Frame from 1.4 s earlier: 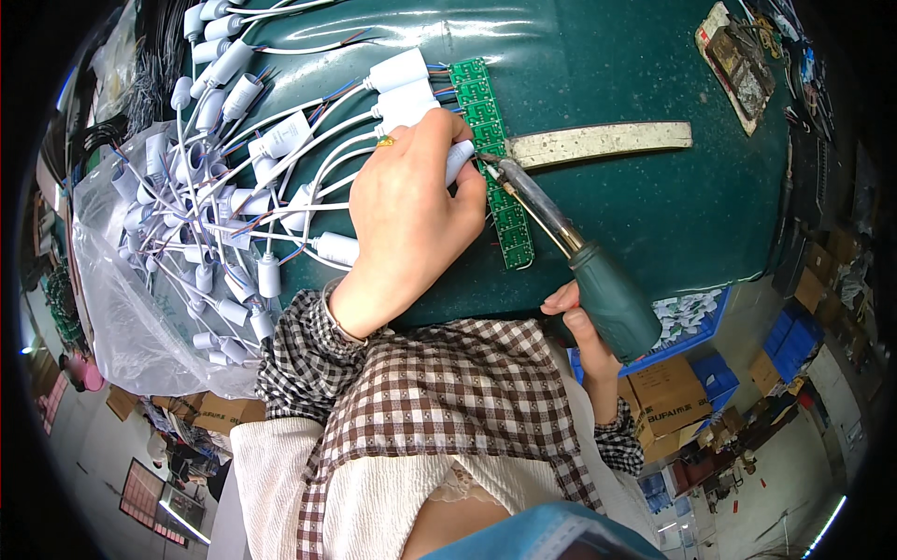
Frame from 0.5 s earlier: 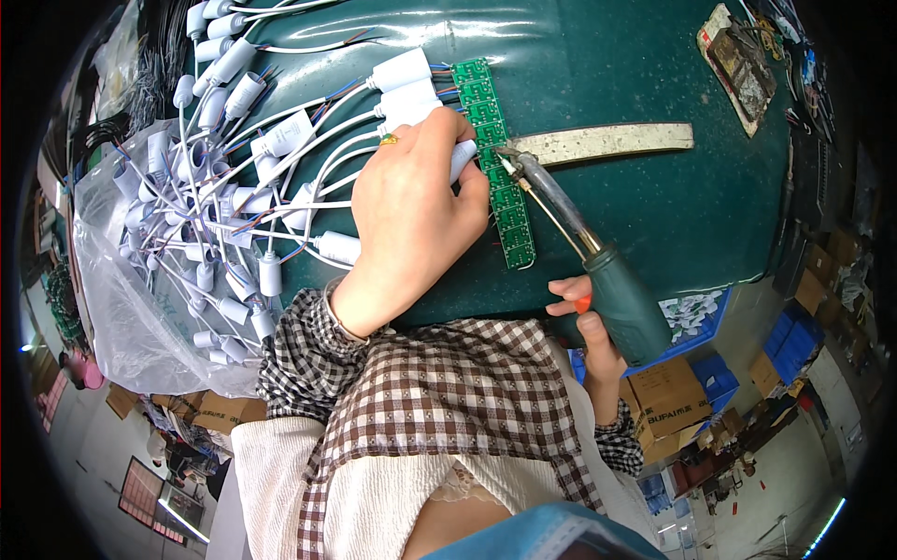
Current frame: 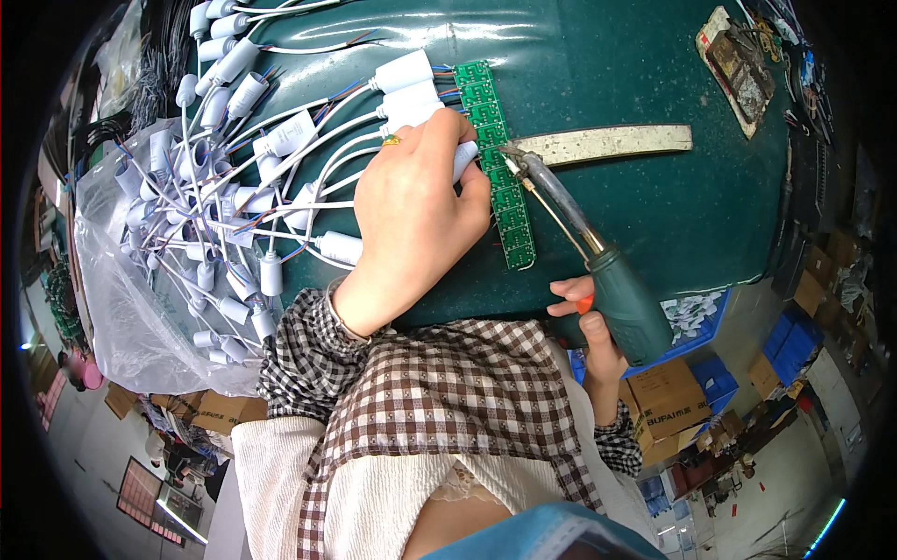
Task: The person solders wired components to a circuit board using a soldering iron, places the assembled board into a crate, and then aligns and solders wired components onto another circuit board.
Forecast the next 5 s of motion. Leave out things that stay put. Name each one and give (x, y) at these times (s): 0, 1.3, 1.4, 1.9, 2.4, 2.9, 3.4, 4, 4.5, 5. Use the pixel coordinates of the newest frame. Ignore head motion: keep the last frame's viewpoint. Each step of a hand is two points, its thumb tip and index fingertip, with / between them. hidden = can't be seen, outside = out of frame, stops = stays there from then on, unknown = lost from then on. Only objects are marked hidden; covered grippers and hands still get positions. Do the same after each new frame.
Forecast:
green soldering gun: (611, 277) (652, 285) (659, 283) (666, 276) (672, 284) (668, 296) (669, 283) (670, 297) (662, 302) (651, 303)
white wired lamp socket: (462, 160) (456, 163) (411, 145) stops
white wired lamp socket: (272, 276) (272, 276) (272, 276) (290, 252) (404, 257) (433, 242) (426, 162) (444, 193) stops
left hand: (464, 165)/(462, 143) (434, 203)/(418, 153) (412, 214)/(388, 164) (300, 246)/(268, 223) (383, 279)/(380, 233) (429, 255)/(432, 227) (427, 182)/(414, 146) (458, 206)/(454, 176) (457, 193)/(447, 176) (458, 179)/(450, 171)
right hand: (577, 317)/(572, 285) (625, 307)/(623, 249) (633, 308)/(630, 251) (643, 306)/(645, 243) (649, 315)/(649, 251) (648, 324)/(647, 263) (647, 313)/(644, 254) (650, 330)/(643, 265) (636, 342)/(617, 293) (627, 339)/(622, 269)

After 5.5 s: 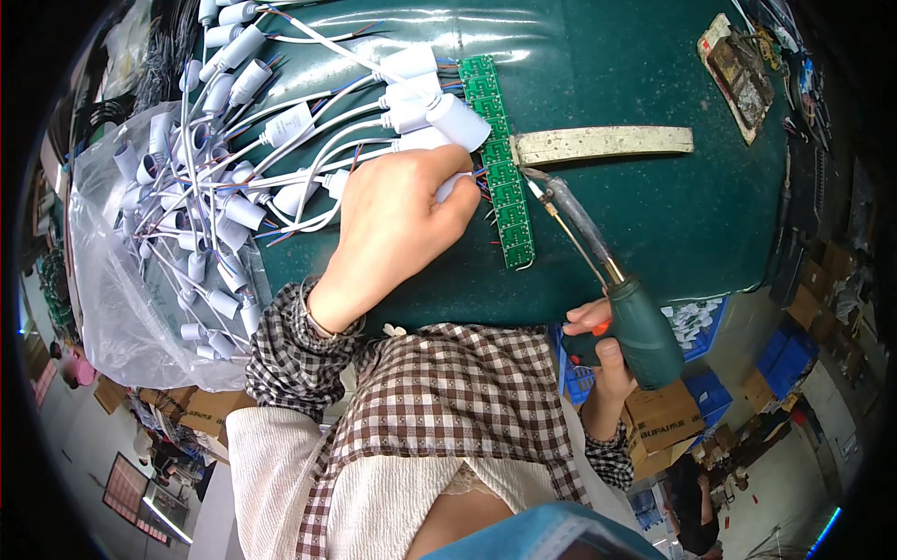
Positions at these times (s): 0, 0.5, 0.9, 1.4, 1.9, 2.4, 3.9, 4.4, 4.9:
green soldering gun: (632, 308) (607, 298) (603, 294) (618, 301) (608, 295) (604, 294) (644, 298) (665, 293) (674, 296)
white wired lamp socket: (451, 186) (456, 186) (454, 187) (451, 188) (452, 187) (452, 186) hidden (427, 194) (427, 194)
left hand: (462, 183)/(455, 179) (461, 186)/(459, 176) (459, 186)/(458, 177) (462, 182)/(455, 180) (462, 186)/(458, 175) (460, 186)/(455, 174) (477, 183)/(463, 175) (289, 203)/(259, 191) (143, 161)/(140, 141)
right hand: (601, 343)/(588, 305) (557, 332)/(577, 295) (553, 330)/(572, 297) (584, 337)/(576, 299) (571, 333)/(568, 321) (566, 331)/(565, 318) (618, 329)/(614, 269) (646, 324)/(641, 267) (647, 330)/(646, 264)

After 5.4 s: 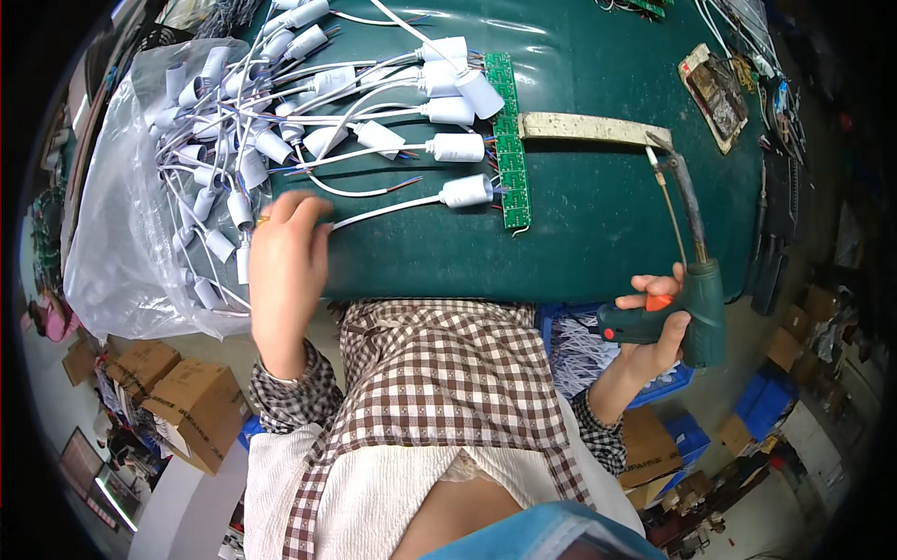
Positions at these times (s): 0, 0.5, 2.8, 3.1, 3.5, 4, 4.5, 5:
green soldering gun: (702, 290) (684, 295) (591, 289) (605, 291) (601, 290) (599, 286) (596, 283) (601, 295)
white wired lamp socket: (467, 192) (460, 189) hidden (487, 165) (486, 164) (484, 165) hidden hidden
left hand: (329, 218)/(329, 202) (471, 193)/(471, 167) unknown
right hand: (686, 316)/(678, 263) (667, 321)/(657, 270) (545, 324)/(561, 298) (562, 327)/(577, 280) (564, 325)/(580, 280) (563, 322)/(564, 306) (556, 320)/(562, 306) (555, 325)/(573, 283)

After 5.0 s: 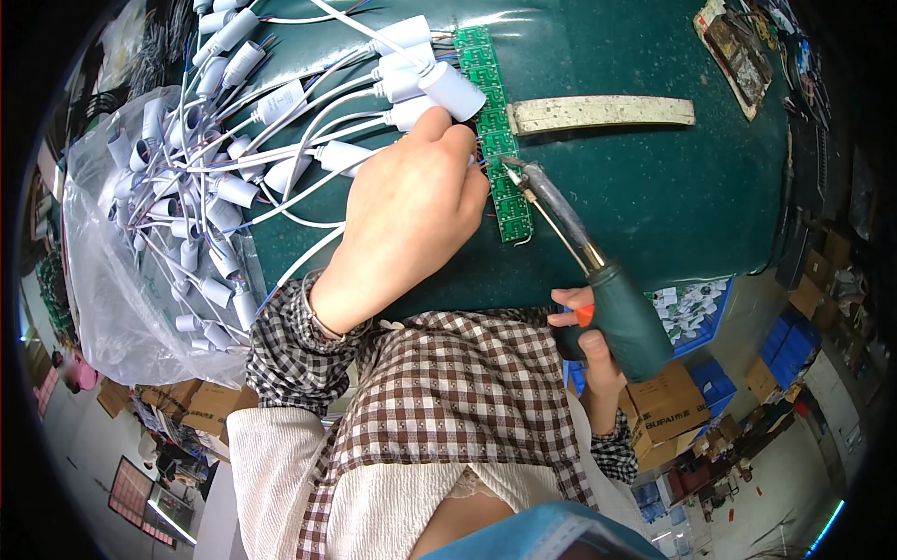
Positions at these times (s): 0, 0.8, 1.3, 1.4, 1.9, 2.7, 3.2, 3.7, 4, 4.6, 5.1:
green soldering gun: (614, 293) (648, 280) (691, 286) (688, 276) (674, 282) (632, 283) (622, 282) (614, 281) (621, 285) (628, 284) (640, 284)
left hand: (469, 165)/(456, 157) (471, 162)/(456, 158) (487, 185)/(476, 157) (462, 193)/(448, 154) (455, 202)/(441, 160) (484, 172)/(472, 149) (480, 169)/(471, 147) stops
right hand: (564, 331)/(584, 277) (625, 318)/(619, 254) (672, 314)/(662, 250) (670, 312)/(661, 246) (658, 320)/(648, 256) (611, 321)/(602, 262) (589, 324)/(585, 304) (579, 322)/(581, 306) (585, 325)/(585, 308) (601, 324)/(595, 268) (618, 322)/(611, 264)

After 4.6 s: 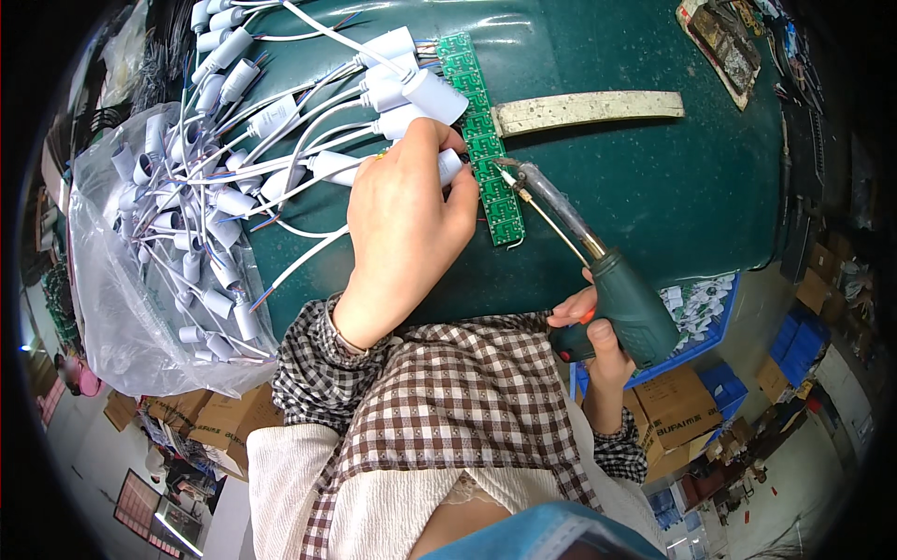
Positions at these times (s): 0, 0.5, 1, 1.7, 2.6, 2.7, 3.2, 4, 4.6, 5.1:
green soldering gun: (618, 280) (631, 279) (639, 279) (676, 265) (698, 270) (699, 274) (696, 262) (684, 276) (675, 280) (664, 291)
white wired lamp socket: (448, 167) (453, 164) (459, 159) (428, 178) (428, 178) (428, 178) (428, 178) (428, 178) (428, 178) hidden
white wired lamp socket: hidden hidden hidden hidden (114, 280) (120, 246) (440, 220) (429, 231) (448, 213) (457, 202)
left hand: (460, 173)/(448, 150) (461, 168)/(450, 146) (459, 170)/(453, 150) (204, 168)/(188, 161) (114, 385)/(105, 358) (121, 382)/(112, 351) (404, 275)/(386, 245) (444, 224)/(439, 206) (459, 209)/(448, 193) (464, 199)/(455, 189)
right hand: (590, 321)/(586, 266) (608, 318)/(601, 262) (617, 318)/(608, 259) (664, 295)/(643, 242) (686, 308)/(666, 244) (685, 308)/(665, 244) (688, 298)/(661, 235) (672, 314)/(649, 251) (659, 321)/(638, 258) (647, 332)/(629, 268)

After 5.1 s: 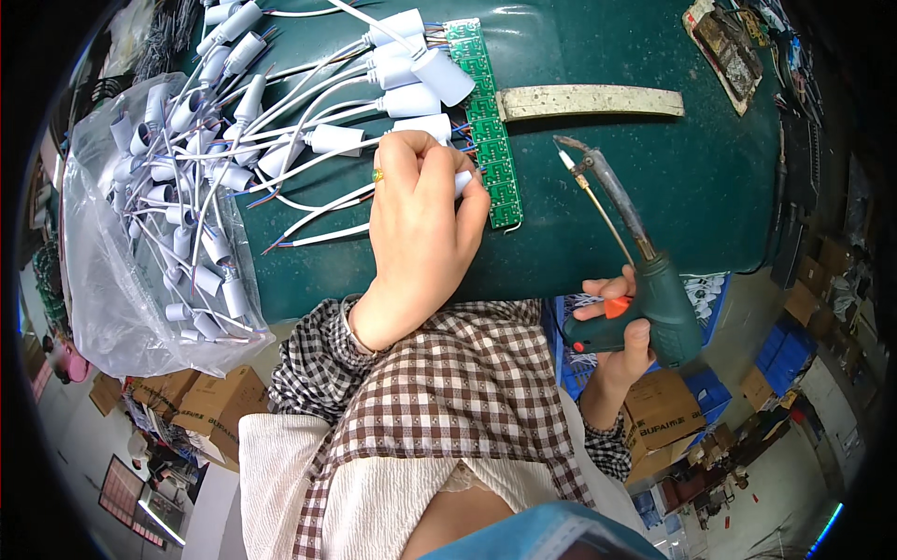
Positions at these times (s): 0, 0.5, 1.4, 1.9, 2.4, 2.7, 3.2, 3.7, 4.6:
green soldering gun: (660, 284) (618, 297) (598, 291) (606, 301) (597, 295) (597, 304) (615, 300) (631, 297) (674, 283)
white wired lamp socket: (460, 183) (459, 180) (460, 176) (460, 176) (461, 177) (461, 177) (462, 176) (466, 173) (427, 201)
right hand: (644, 323)/(626, 260) (582, 343)/(578, 306) (563, 329)/(562, 307) (556, 338)/(568, 306) (552, 334)/(567, 305) (536, 342)/(559, 299) (577, 341)/(575, 291) (599, 336)/(600, 268) (655, 312)/(649, 254)

